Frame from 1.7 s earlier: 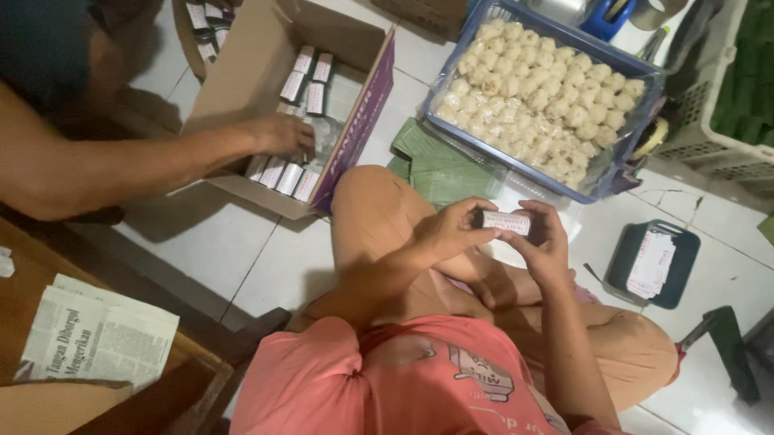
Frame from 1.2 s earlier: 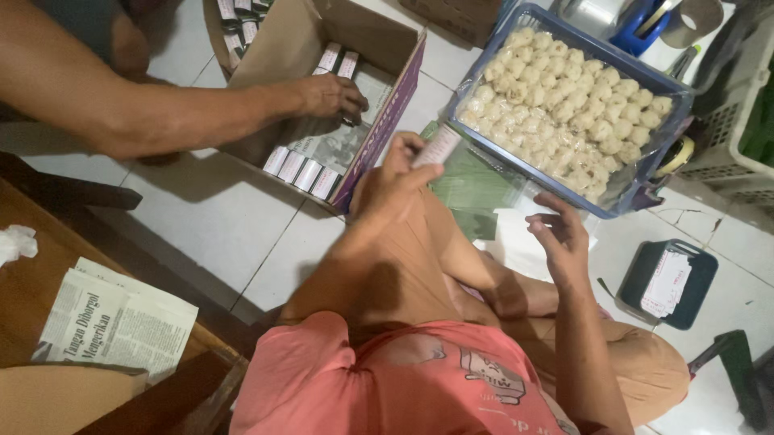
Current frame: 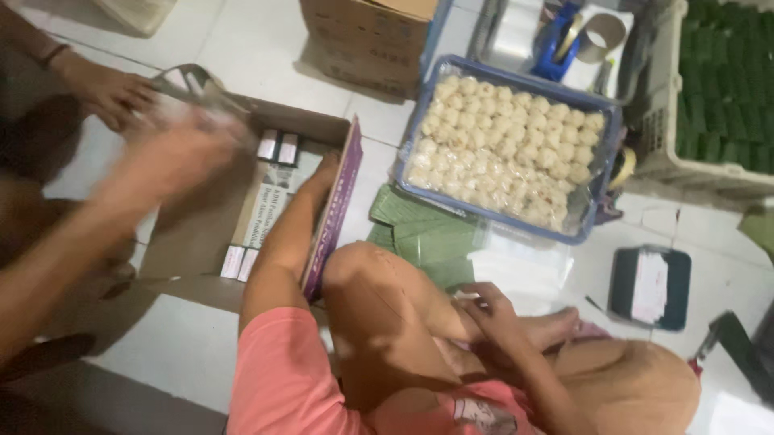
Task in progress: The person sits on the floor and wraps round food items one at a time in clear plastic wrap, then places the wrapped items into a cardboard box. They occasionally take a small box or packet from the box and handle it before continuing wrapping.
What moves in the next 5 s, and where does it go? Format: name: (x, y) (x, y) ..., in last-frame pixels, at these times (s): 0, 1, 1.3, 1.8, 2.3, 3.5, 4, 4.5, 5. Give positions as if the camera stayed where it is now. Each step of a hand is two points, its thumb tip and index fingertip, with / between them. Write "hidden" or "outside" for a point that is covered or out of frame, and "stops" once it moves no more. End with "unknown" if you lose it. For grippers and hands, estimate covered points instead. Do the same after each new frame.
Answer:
clear plastic sheet: (514, 278) (514, 278) (514, 278) (514, 278) (514, 278) (480, 305) (582, 145) (553, 52) (564, 181)
left hand: (365, 155)/(355, 152) (550, 305)/(535, 277) (564, 299)/(539, 261) (582, 290)/(578, 267) (565, 314)/(556, 281) (522, 284)/(520, 277) (679, 137)/(709, 120) (613, 32)/(602, 27) (620, 155)/(615, 150)
right hand: (464, 302)/(464, 286) (607, 303)/(608, 296) (623, 301)/(625, 289) (610, 303)/(606, 270) (592, 307)/(599, 273) (560, 350)/(550, 326) (584, 294)/(580, 275) (578, 290)/(571, 275) (589, 283)/(580, 270)

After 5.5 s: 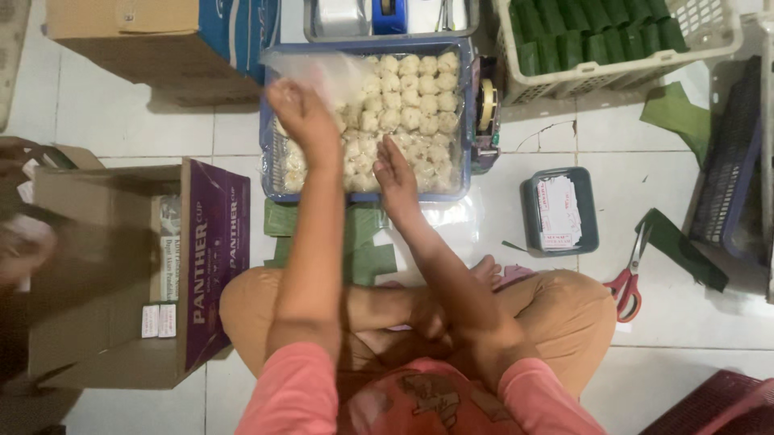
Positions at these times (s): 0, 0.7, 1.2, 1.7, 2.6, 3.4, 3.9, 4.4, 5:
clear plastic sheet: (317, 75) (454, 107) (420, 219) (377, 333) (343, 334) (384, 283) (355, 266) (354, 274) (381, 291)
round pale food ball: hidden hidden (407, 229) (387, 264) (336, 354) (350, 291) (356, 267) (360, 276) (385, 292)
green banana leaf wrapper: hidden hidden hidden hidden hidden (277, 237) (277, 237) (270, 238) (324, 298)
left hand: (308, 85)/(294, 73) (465, 106)/(470, 107) (418, 233)/(408, 230) (350, 370)/(372, 307) (361, 359)/(351, 332) (380, 265)/(380, 260) (344, 250)/(349, 242) (289, 265)/(272, 244) (310, 285)/(314, 278)
right hand: (375, 160)/(384, 130) (440, 219)/(443, 196) (424, 256)/(433, 230) (374, 384)/(382, 375) outside/(381, 426) (384, 281)/(397, 249) (356, 271)/(358, 251) (366, 284)/(363, 267) (400, 297)/(401, 276)

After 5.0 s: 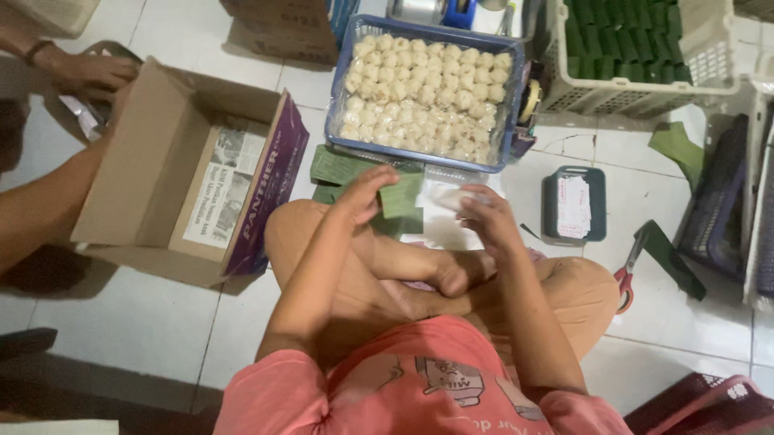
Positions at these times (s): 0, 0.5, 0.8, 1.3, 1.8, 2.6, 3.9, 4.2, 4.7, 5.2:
round pale food ball: (452, 199) (436, 194) hidden hidden hidden hidden hidden hidden hidden hidden
green banana leaf wrapper: (400, 195) (444, 184) (446, 187) (442, 173) (427, 195) (481, 176) (418, 186) (427, 189) (417, 204) (420, 199)
clear plastic sheet: (447, 224) (447, 224) (447, 224) (447, 224) (447, 224) (464, 172) (417, 190) (427, 191) (420, 203) (424, 197)
left hand: (398, 174)/(399, 173) (417, 186)/(441, 171) (443, 183)/(436, 175) (431, 190)/(440, 159) (425, 194)/(411, 174) (451, 160)/(438, 146) (422, 187)/(409, 166) (434, 194)/(423, 165) (425, 190)/(416, 177) (428, 187)/(419, 174)
right hand: (468, 201)/(468, 190) (445, 201)/(447, 189) (442, 210)/(445, 193) (437, 200)/(453, 173) (433, 200)/(443, 191) (479, 163)/(490, 155) (430, 192)/(435, 185) (447, 192)/(445, 190) (487, 179)/(486, 176) (578, 187)/(587, 189)

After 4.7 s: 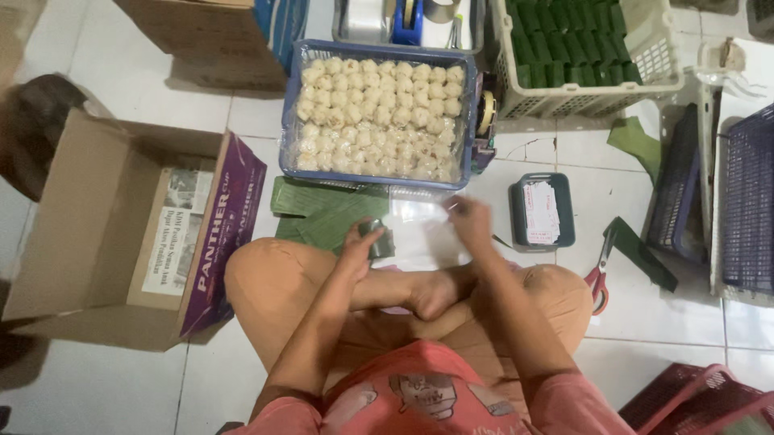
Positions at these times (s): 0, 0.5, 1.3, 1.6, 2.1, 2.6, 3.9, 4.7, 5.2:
green banana leaf wrapper: (377, 239) (381, 233) (389, 242) (389, 248) (353, 225) (344, 243) (374, 244) (389, 242) (363, 222)
white paper label with red print: (541, 211) (541, 211) (549, 200) (551, 204) (405, 278) (357, 241) hidden hidden hidden
clear plastic sheet: (379, 240) (383, 233) (393, 244) (394, 250) hidden hidden hidden hidden hidden
left hand: (384, 225)/(374, 211) (387, 221)/(377, 207) (396, 231)/(387, 215) (395, 235)/(387, 218) (361, 221)/(342, 194) (357, 240)/(336, 208) (372, 240)/(368, 218) (379, 228)/(376, 225) (346, 211)/(343, 210)
right hand: (446, 207)/(444, 203) (538, 204)/(548, 204) (549, 197)/(553, 191) (559, 201)/(557, 197) (422, 267)/(418, 264) (372, 240)/(377, 227) (393, 256)/(371, 220) outside (485, 137)/(482, 138)

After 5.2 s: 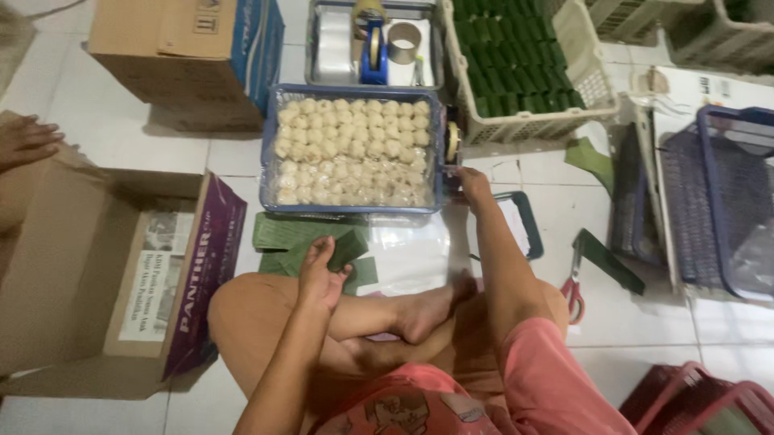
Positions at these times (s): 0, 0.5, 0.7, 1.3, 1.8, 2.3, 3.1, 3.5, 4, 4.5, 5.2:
green banana leaf wrapper: (346, 249) (367, 199) (374, 203) (355, 236) (283, 240) (137, 209) hidden hidden hidden hidden hidden
white paper label with red print: hidden hidden hidden hidden (285, 235) (138, 207) hidden hidden hidden hidden hidden
clear plastic sheet: (409, 266) (409, 266) (409, 266) (409, 266) (409, 266) (409, 266) (409, 266) (409, 266) (416, 266) (354, 169) (426, 150)
left hand: (329, 240)/(326, 239) (366, 210)/(358, 201) (371, 216)/(365, 209) (359, 251)/(351, 242) (282, 261)/(263, 233) (156, 217)/(128, 211) (182, 178)/(161, 173) (344, 243)/(341, 236) (408, 275)/(401, 271) (347, 168)/(343, 160) (421, 141)/(423, 135)
right hand: (454, 162)/(452, 164) (456, 169)/(458, 169) (456, 181)/(459, 180) (363, 240)/(373, 220) (300, 248)/(292, 209) (164, 299)/(141, 283) (217, 299)/(195, 287) (403, 246)/(403, 245) (431, 241)/(432, 236) (445, 221)/(444, 220) (441, 210)/(442, 207)

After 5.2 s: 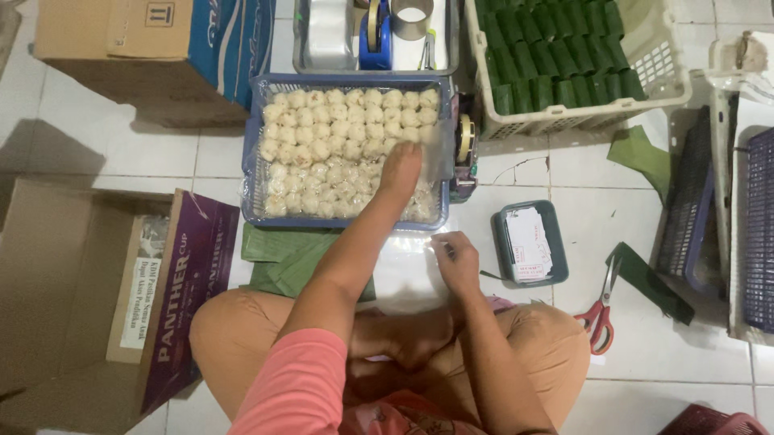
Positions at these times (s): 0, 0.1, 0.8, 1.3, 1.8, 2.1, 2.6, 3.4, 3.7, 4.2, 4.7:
clear plastic sheet: (433, 147) (433, 149) (375, 233) (313, 247) (340, 294) (335, 301) (375, 317) (370, 345) (372, 340) (348, 288) (318, 318)
round pale food ball: hidden hidden (369, 242) (290, 313) (301, 330) (323, 315) (343, 329) (371, 349) (382, 336) (352, 334) (306, 369)
left hand: (415, 154)/(418, 146) (415, 148)/(419, 145) (363, 248)/(363, 233) (221, 344)/(263, 264) (287, 352)/(306, 293) (303, 312)/(322, 276) (298, 304)/(354, 295) (354, 344)/(332, 327) (357, 362)/(340, 339) (325, 310)/(336, 288) (256, 357)/(309, 342)
right hand: (435, 243)/(436, 238) (434, 244)/(435, 240) (366, 253)/(375, 230) (304, 324)/(314, 297) (320, 345)/(319, 320) (332, 313)/(332, 296) (383, 292)/(376, 284) (378, 364)/(369, 335) (378, 344)/(382, 328) (349, 351)/(360, 326) (315, 386)/(319, 360)

